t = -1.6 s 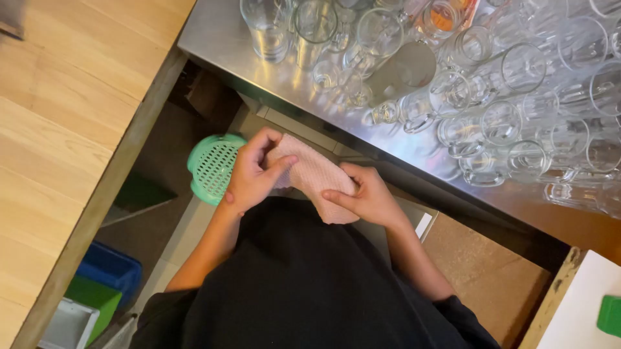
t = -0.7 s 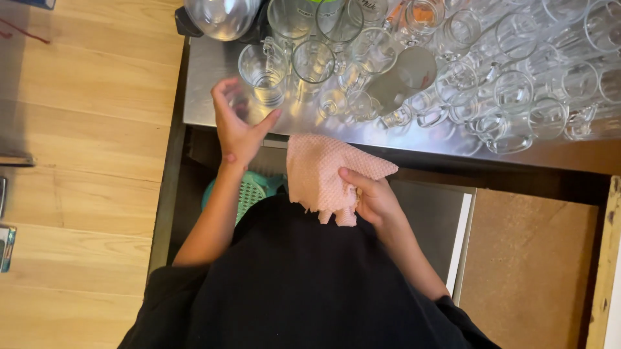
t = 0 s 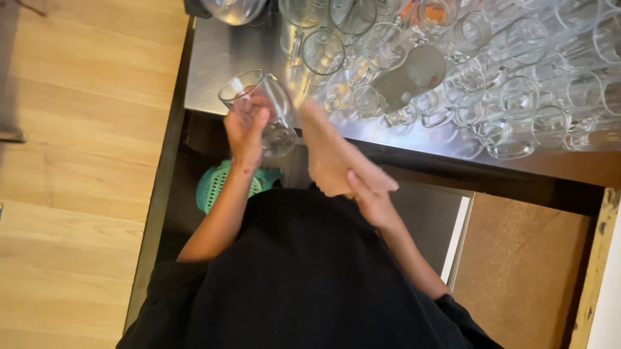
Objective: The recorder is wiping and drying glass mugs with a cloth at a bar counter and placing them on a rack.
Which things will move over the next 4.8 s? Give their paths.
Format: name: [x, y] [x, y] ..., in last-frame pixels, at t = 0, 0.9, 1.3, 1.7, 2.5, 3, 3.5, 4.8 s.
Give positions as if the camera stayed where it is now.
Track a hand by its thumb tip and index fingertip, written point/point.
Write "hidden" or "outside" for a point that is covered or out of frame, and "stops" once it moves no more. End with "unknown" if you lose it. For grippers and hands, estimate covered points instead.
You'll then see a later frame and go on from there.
pink cloth: [337, 157] [324, 163] [315, 169] [334, 147] [321, 169] [328, 158] [309, 174] [338, 157]
clear glass mug with handle: [260, 111] [282, 152] [289, 155] [306, 172] [286, 163] [295, 173] [278, 160] [299, 181]
left hand: [271, 111]/[257, 87] [273, 155]/[286, 124] [283, 146]/[298, 132] [298, 166]/[314, 145] [277, 157]/[295, 136] [287, 168]/[302, 146] [274, 156]/[286, 134] [297, 176]/[305, 154]
right hand: [349, 171]/[342, 145] [327, 166]/[308, 163] [304, 189]/[313, 145] [335, 141]/[328, 103] [306, 202]/[306, 158] [325, 167]/[318, 114] [294, 206]/[295, 158] [327, 151]/[312, 125]

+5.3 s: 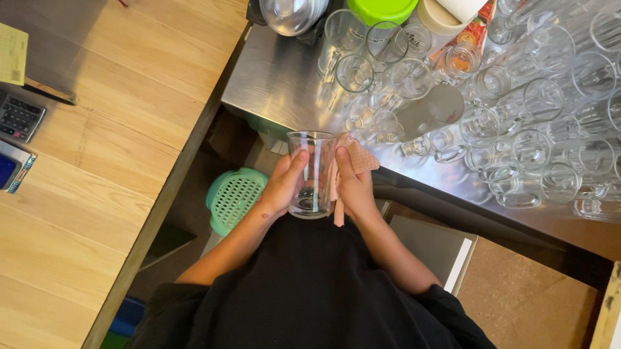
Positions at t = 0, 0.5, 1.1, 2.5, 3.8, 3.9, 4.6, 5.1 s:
pink cloth: [349, 167] [347, 167] [328, 188] [309, 177] [318, 175] [308, 179] [314, 171] [335, 143]
clear glass mug with handle: [310, 174] [309, 163] [290, 155] [287, 160] [287, 156] [283, 153] [283, 151] [302, 176]
left hand: [304, 153]/[323, 153] [309, 153]/[299, 128] [257, 130]/[303, 122] [263, 138]/[297, 128] [262, 141]/[296, 123] [256, 134]/[290, 119] [255, 128]/[297, 118] [283, 146]/[318, 150]
right hand: [343, 150]/[335, 141] [346, 153]/[337, 139] [340, 188]/[318, 191] [304, 191]/[307, 157] [313, 182]/[327, 138] [307, 189]/[318, 145] [315, 184]/[323, 138] [334, 143]/[324, 119]

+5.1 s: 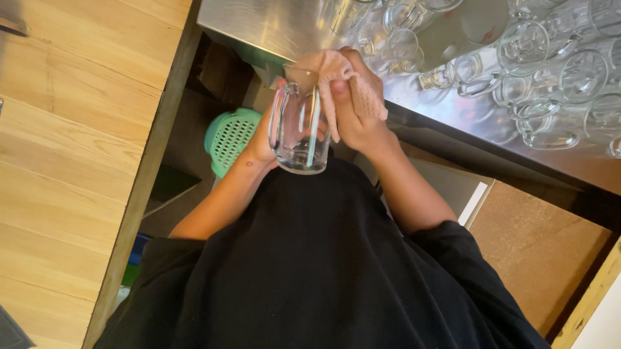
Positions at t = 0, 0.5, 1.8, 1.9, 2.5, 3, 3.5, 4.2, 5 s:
pink cloth: [340, 80] [348, 53] [311, 114] [319, 110] [310, 111] [323, 124] [356, 82] [351, 86] [374, 106]
clear glass mug with handle: [302, 121] [308, 98] [299, 76] [306, 93] [301, 78] [303, 86] [310, 99] [309, 103] [314, 128]
left hand: [277, 85]/[319, 89] [302, 100]/[310, 67] [270, 74]/[297, 46] [279, 84]/[305, 51] [266, 77]/[292, 48] [268, 82]/[299, 44] [281, 93]/[309, 59] [284, 98]/[308, 62] [304, 113]/[319, 98]
right hand: [339, 80]/[326, 46] [336, 43]/[333, 50] [301, 134]/[312, 90] [304, 122]/[320, 75] [294, 136]/[295, 101] [324, 133]/[323, 105] [346, 91]/[385, 38] [338, 104]/[336, 65] [370, 65]/[359, 63]

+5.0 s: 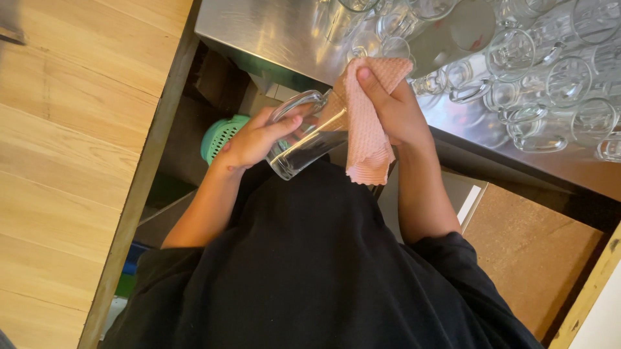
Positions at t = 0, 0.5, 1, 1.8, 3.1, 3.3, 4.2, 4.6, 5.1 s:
pink cloth: [369, 111] [354, 121] [350, 122] [359, 111] [374, 86] [361, 96] [357, 123] [358, 116] [360, 114]
left hand: [300, 119]/[315, 104] [294, 114]/[311, 107] [297, 115]/[311, 108] [297, 114]/[311, 102] [296, 114]/[310, 91] [297, 119]/[311, 96] [300, 122]/[317, 115] [300, 119]/[318, 111] [299, 118]/[320, 108]
right hand: [364, 72]/[354, 70] [347, 139]/[338, 98] [336, 144]/[325, 114] [339, 127]/[339, 93] [356, 84]/[369, 60] [351, 101]/[353, 72] [347, 160]/[326, 121] [342, 150]/[331, 102] [343, 147]/[337, 95]

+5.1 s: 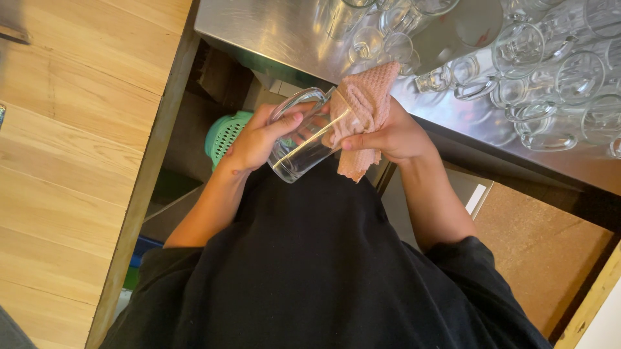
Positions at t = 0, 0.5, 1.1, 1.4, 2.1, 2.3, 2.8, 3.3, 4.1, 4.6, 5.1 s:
pink cloth: [362, 111] [359, 112] [360, 126] [358, 125] [363, 122] [376, 101] [333, 144] [317, 148] [319, 152] [359, 83] [367, 84]
clear glass mug with handle: [310, 135] [307, 134] [304, 146] [303, 144] [306, 144] [311, 132] [304, 114] [302, 111] [288, 91] [325, 117] [325, 90]
left hand: [300, 116]/[321, 105] [296, 117]/[314, 106] [299, 128]/[320, 116] [296, 127]/[314, 120] [298, 127]/[314, 124] [296, 115]/[318, 105] [283, 108]/[296, 78] [281, 108]/[289, 80] [260, 93]/[284, 52] [286, 115]/[299, 77] [318, 119]/[295, 76]
right hand: [344, 146]/[338, 93] [338, 150]/[332, 106] [354, 164]/[341, 118] [350, 163]/[336, 115] [349, 156]/[341, 106] [342, 129]/[348, 83] [323, 133]/[324, 121] [312, 145]/[304, 129] [311, 132]/[317, 122] [367, 121]/[328, 74] [329, 109]/[346, 70]

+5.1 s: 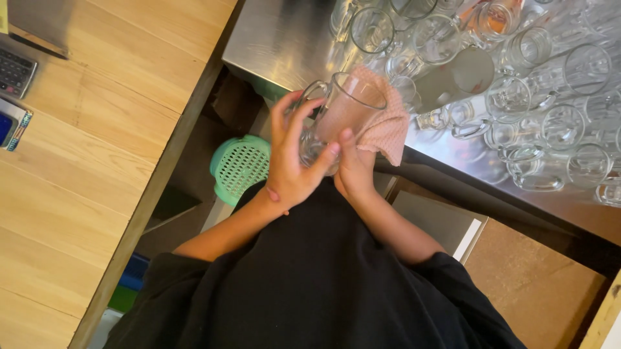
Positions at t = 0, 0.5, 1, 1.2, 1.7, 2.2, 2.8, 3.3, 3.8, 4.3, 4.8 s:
pink cloth: [376, 116] [326, 165] [372, 111] [375, 107] [347, 126] [307, 149] [317, 148] [326, 126] [323, 114] [311, 137] [315, 135]
clear glass mug with handle: [340, 118] [288, 113] [319, 149] [321, 148] [305, 128] [306, 123] [293, 119] [298, 127] [299, 133] [292, 120] [284, 122]
left hand: [333, 143]/[316, 104] [306, 135]/[302, 92] [327, 183]/[334, 144] [327, 175]/[338, 145] [292, 117]/[317, 107] [308, 129]/[320, 107] [281, 121]/[312, 98] [286, 126]/[315, 101] [294, 132]/[310, 107] [284, 122]/[301, 100] [273, 125]/[295, 95]
right hand: [342, 135]/[358, 103] [328, 133]/[335, 111] [360, 145]/[347, 131] [360, 122]/[347, 109] [328, 125]/[347, 80] [293, 166]/[285, 138] [298, 180]/[314, 131] [312, 155]/[323, 111] [303, 158]/[296, 135] [293, 175]/[287, 144] [313, 171]/[314, 124]

